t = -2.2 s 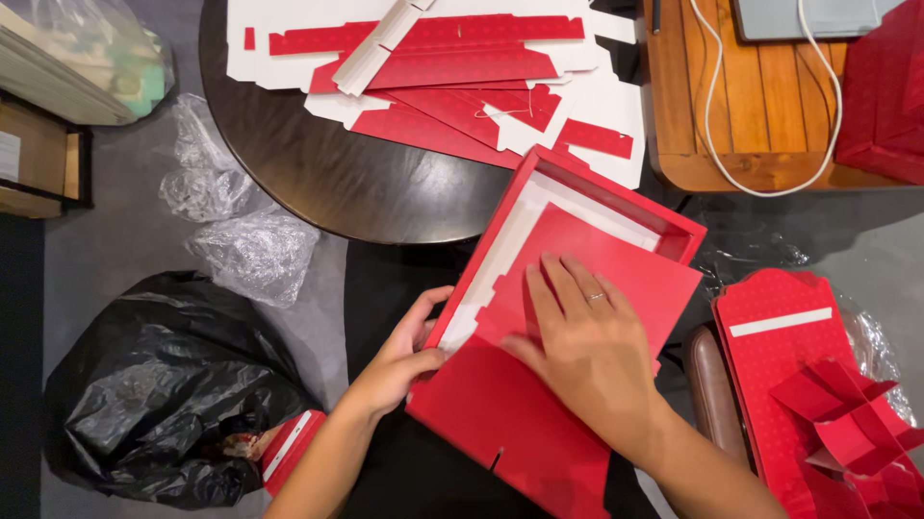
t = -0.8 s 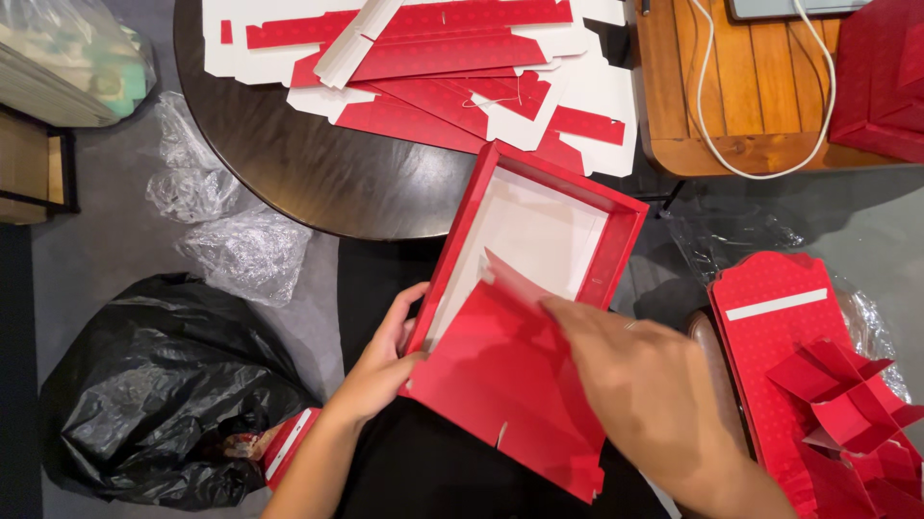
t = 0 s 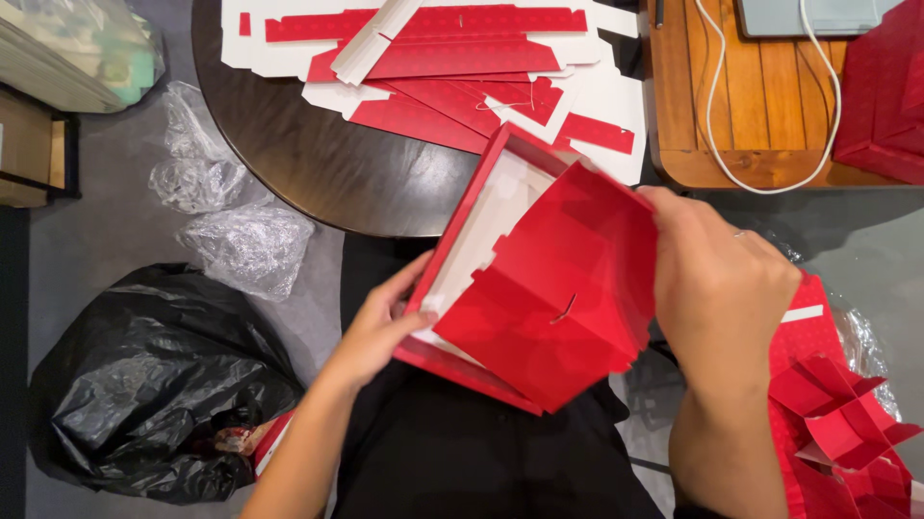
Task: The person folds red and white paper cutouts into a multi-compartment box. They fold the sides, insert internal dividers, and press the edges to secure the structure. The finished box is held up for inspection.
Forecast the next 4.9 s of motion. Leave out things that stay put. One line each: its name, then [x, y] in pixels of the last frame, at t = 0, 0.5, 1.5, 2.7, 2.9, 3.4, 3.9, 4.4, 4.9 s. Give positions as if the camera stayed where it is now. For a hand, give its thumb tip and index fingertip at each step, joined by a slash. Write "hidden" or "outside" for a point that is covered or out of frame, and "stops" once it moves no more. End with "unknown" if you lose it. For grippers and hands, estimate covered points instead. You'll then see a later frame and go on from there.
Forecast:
red box tray with white bottom: [523, 267] [465, 172] stops
wide red folded divider sheet: [556, 288] [540, 192] [462, 156] [491, 325] [511, 341] [515, 358] [518, 359] [508, 349] [521, 373]
long red and white slotted divider strip: [381, 32] [381, 32] [664, 163] [592, 272] [615, 298] [602, 330] [600, 315] [588, 318] [565, 314]
left hand: [434, 318]/[436, 256] [390, 130]/[376, 106] [495, 253]/[495, 205] [464, 314]/[446, 285] [481, 364]/[483, 343] [568, 445]/[580, 421] [577, 468]/[592, 427] [568, 455]/[580, 422] [562, 446]/[570, 410]
right hand: [675, 211]/[654, 193] [646, 168]/[662, 137] [609, 197]/[607, 170] [571, 314]/[559, 286] [606, 358]/[659, 281] [614, 379]/[649, 336] [635, 357]/[630, 341] [627, 351]/[624, 340] [593, 353]/[596, 351]

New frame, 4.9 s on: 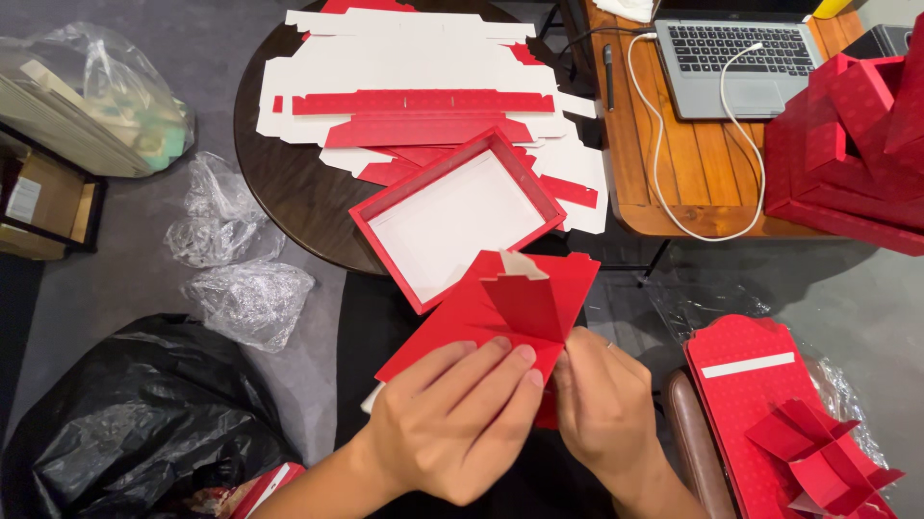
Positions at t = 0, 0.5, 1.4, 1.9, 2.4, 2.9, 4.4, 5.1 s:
wide red folded divider sheet: [488, 339] [492, 260] [462, 265] [494, 323] [511, 411] [509, 430] [490, 283] [468, 186]
long red and white slotted divider strip: [537, 329] [517, 268] [464, 293] [461, 320] [487, 367] [503, 376] [493, 285] [463, 184]
left hand: [522, 402]/[526, 366] [494, 319]/[507, 285] [411, 211]/[390, 188] [449, 277]/[425, 238] [493, 348]/[504, 322] [503, 360]/[518, 338] [411, 280]/[429, 254] [417, 242]/[417, 223]
right hand: [555, 347]/[556, 344] [528, 331]/[545, 303] [516, 357]/[526, 293] [530, 385]/[542, 378] [558, 359]/[578, 311] [539, 374]/[547, 324] [538, 318]/[551, 308] [536, 165]/[531, 137]

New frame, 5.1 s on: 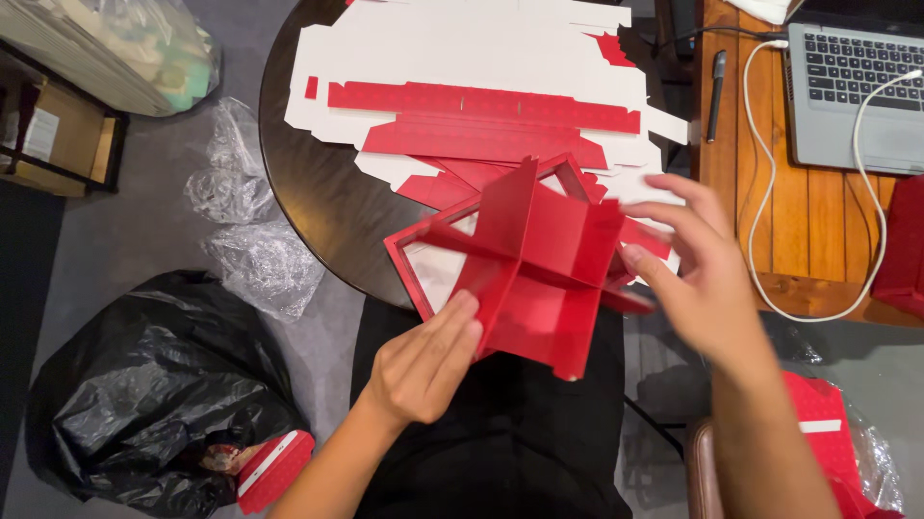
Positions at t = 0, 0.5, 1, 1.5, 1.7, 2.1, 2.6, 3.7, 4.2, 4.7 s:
red box tray with white bottom: [491, 245] [491, 245] [491, 245] [491, 245] [491, 245] [491, 245] [491, 245] [491, 245] [507, 267] [510, 268]
wide red folded divider sheet: [537, 270] [546, 304] [505, 271] [508, 257] [504, 261] [499, 259] [509, 265] [508, 257] [510, 259] [514, 262]
long red and white slotted divider strip: [531, 267] [542, 303] [523, 266] [543, 247] [523, 253] [509, 252] [523, 266] [515, 250] [522, 255] [524, 256]
left hand: [464, 329]/[468, 312] [467, 349]/[454, 297] [463, 297]/[411, 224] [471, 287]/[476, 243] [448, 297]/[446, 258] [436, 295]/[434, 263] [445, 302]/[444, 269] [427, 313]/[434, 267] [483, 296]/[498, 271] [481, 295]/[495, 271]
right hand: [627, 255]/[628, 217] [583, 310]/[575, 290] [558, 271]/[536, 252] [555, 251]/[533, 239] [537, 262]/[516, 249] [576, 316]/[592, 262] [594, 284]/[577, 255] [593, 265]/[572, 229] [608, 292]/[574, 248] [598, 303]/[591, 277]

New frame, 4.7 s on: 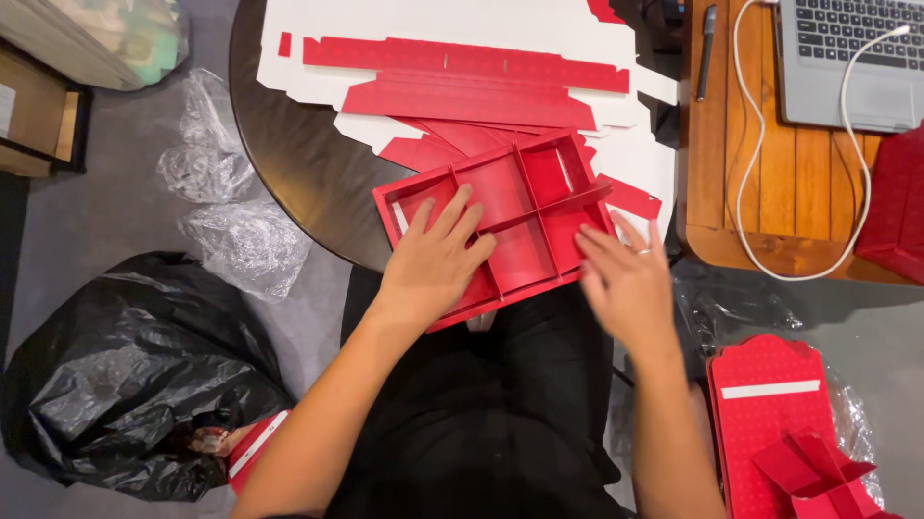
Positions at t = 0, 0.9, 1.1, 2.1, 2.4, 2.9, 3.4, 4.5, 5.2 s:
left hand: [469, 260]/[483, 235] [432, 223]/[456, 203] [410, 189]/[415, 169] [491, 312]/[466, 305] [468, 300]/[468, 274] [468, 285]/[462, 245] [477, 273]/[478, 228] [470, 297]/[476, 259] [434, 185]/[434, 167]
right hand: [588, 265]/[581, 239] [467, 197]/[485, 199] [464, 206]/[481, 214] [471, 200]/[487, 212] [471, 196]/[487, 210] [472, 187]/[486, 202] [475, 183]/[490, 200] [474, 193]/[487, 204] [472, 204]/[488, 212]

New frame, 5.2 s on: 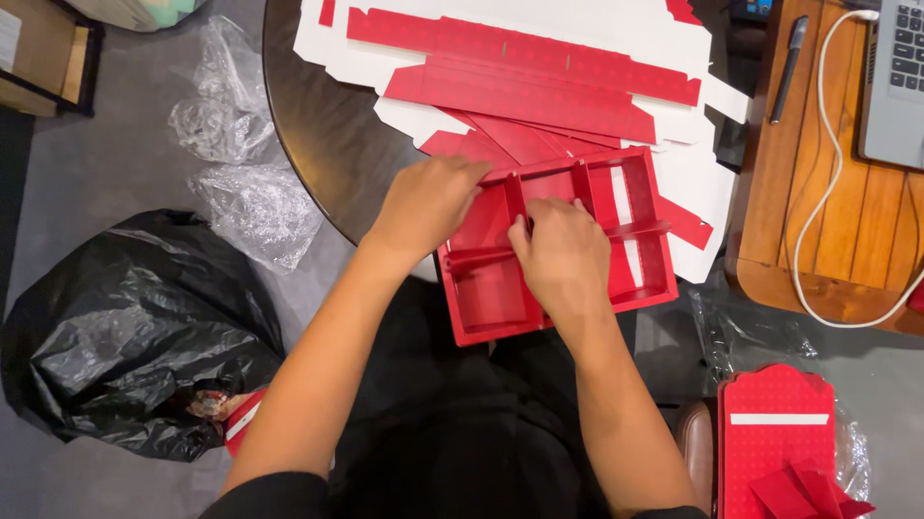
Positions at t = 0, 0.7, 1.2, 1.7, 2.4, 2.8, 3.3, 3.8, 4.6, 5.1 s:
red box tray with white bottom: [553, 245] [582, 272] [579, 278] [578, 277] [583, 279] stops
wide red folded divider sheet: [553, 244] [583, 272] [580, 278] [580, 277] [585, 279] stops
long red and white slotted divider strip: [556, 244] [595, 281] [593, 276] [593, 275] [591, 277] [588, 278] [588, 276] [587, 276] [587, 278] [594, 279]
left hand: [479, 190]/[482, 170] [505, 255]/[493, 248] [555, 208]/[560, 182] [553, 214]/[570, 165] [590, 173]/[595, 166] [591, 177]/[586, 175] [584, 178]/[584, 174] [596, 179]/[601, 171] [601, 177]/[609, 171] [540, 231]/[551, 201]
right hand: [519, 217]/[534, 226] [534, 291]/[542, 285] [546, 295]/[538, 280] [547, 284]/[546, 278] [547, 288]/[546, 283] stops

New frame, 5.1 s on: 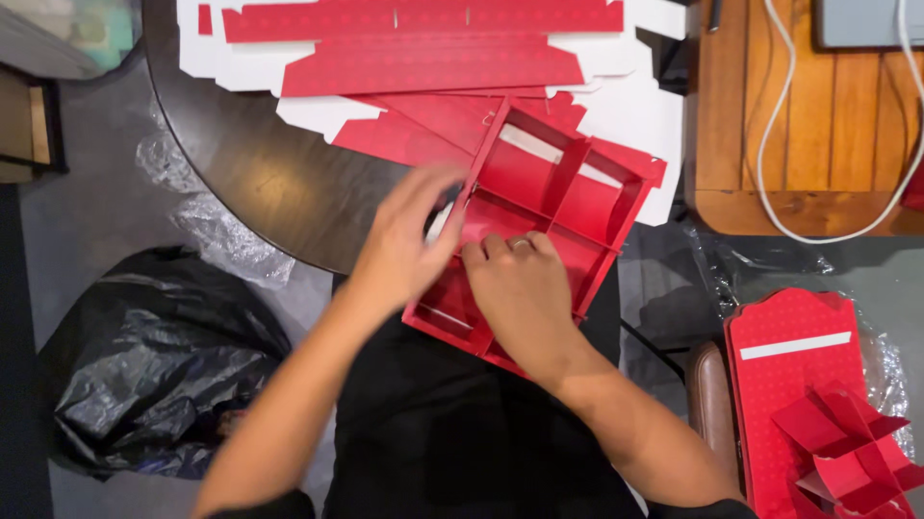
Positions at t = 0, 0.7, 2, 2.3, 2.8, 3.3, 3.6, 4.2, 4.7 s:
red box tray with white bottom: [525, 242] [534, 247] [544, 255] [547, 256] [547, 255] [547, 255] [546, 260] stops
wide red folded divider sheet: [527, 242] [539, 247] [544, 258] [546, 259] [547, 258] [547, 258] [546, 263] stops
long red and white slotted divider strip: [533, 245] [545, 251] [552, 261] [552, 263] [553, 260] [553, 260] [554, 264] stops
left hand: [459, 207]/[462, 172] [437, 271]/[440, 233] [488, 210]/[492, 185] [488, 208]/[493, 182] [489, 208]/[492, 177] [489, 205]/[490, 183] [504, 195]/[503, 182] [500, 203]/[499, 182] [498, 202]/[499, 180]
right hand: [484, 270]/[482, 260] [495, 257]/[492, 254] [535, 206]/[546, 206] [537, 208]/[552, 210] [552, 200]/[556, 204] [545, 201]/[551, 200] [520, 191]/[533, 191] [527, 201]/[533, 204] [525, 200]/[540, 201]

